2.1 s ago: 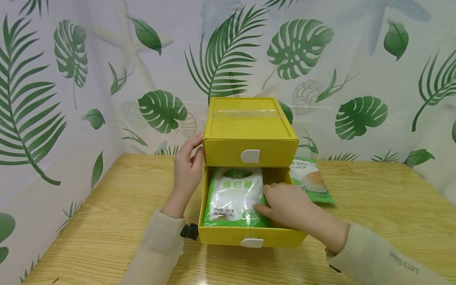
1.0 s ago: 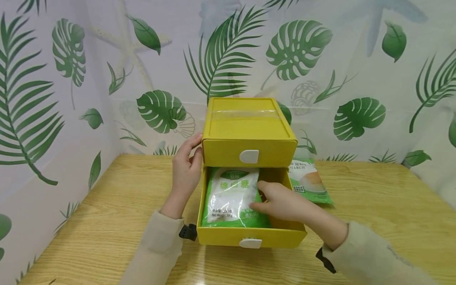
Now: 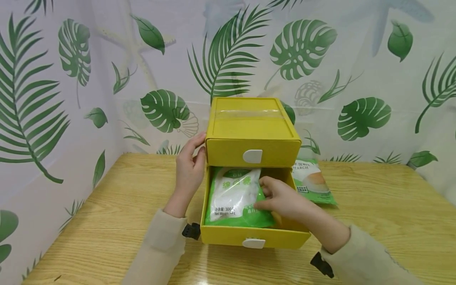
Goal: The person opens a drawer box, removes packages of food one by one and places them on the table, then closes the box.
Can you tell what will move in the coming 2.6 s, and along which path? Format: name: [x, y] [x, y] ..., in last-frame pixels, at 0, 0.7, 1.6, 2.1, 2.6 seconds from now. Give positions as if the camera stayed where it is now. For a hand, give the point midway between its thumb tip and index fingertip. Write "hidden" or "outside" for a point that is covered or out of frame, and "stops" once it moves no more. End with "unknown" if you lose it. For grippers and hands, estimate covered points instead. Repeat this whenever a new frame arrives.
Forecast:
white and green sugar bag: [238, 197] [239, 193] [245, 192] [253, 193] [271, 185]
right hand: [259, 191] [260, 185] [264, 182] [272, 179] [288, 169]

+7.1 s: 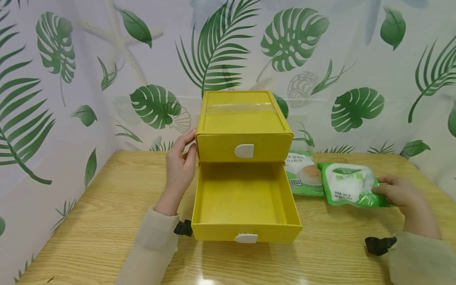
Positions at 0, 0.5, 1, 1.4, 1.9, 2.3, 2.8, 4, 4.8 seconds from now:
white and green sugar bag: hidden hidden [352, 188] [352, 188] [350, 186] [348, 182] [347, 178] [343, 172] [342, 172]

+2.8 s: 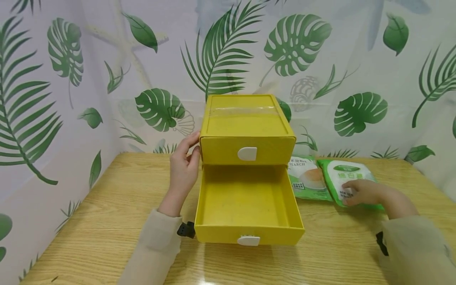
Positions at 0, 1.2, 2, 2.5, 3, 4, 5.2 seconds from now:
right hand: [339, 192] [336, 185] [334, 177] [327, 154] [320, 144] [275, 185] [244, 241]

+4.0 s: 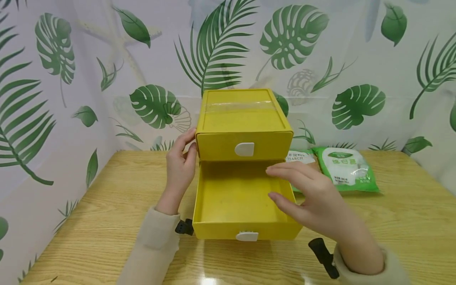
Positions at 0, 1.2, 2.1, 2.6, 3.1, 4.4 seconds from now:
yellow drawer with white handle: [247, 208] [246, 208] [245, 192] [243, 182] [243, 177] [243, 171]
right hand: [273, 182] [242, 238] [244, 208] [241, 189] [240, 181] [240, 175]

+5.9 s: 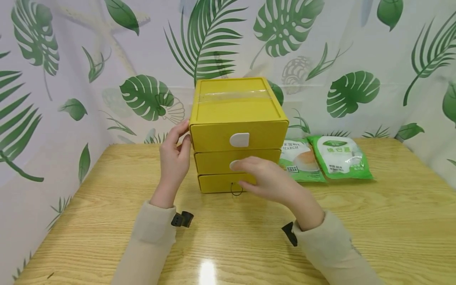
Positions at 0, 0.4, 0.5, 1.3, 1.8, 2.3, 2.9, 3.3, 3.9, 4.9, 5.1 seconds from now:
yellow drawer with black loop pull: [235, 184] [235, 184] [235, 184] [235, 182] [236, 184] [237, 191] [239, 201] [239, 206] [240, 210] [241, 216] [242, 215]
right hand: [241, 175] [240, 184] [240, 186] [245, 202] [243, 203] [243, 211] [249, 229] [250, 238] [254, 246] [257, 252] [250, 248]

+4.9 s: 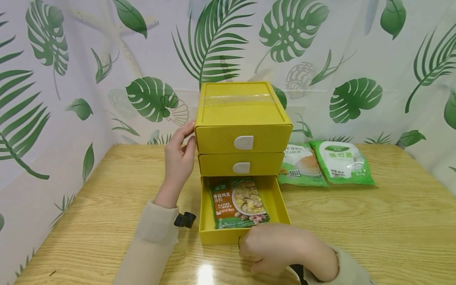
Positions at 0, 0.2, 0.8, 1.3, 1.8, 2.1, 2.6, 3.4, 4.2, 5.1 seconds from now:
right hand: [260, 254] [252, 250] [250, 203] [257, 197] [262, 206] [261, 207] [260, 207] [254, 199] [253, 188] [263, 186]

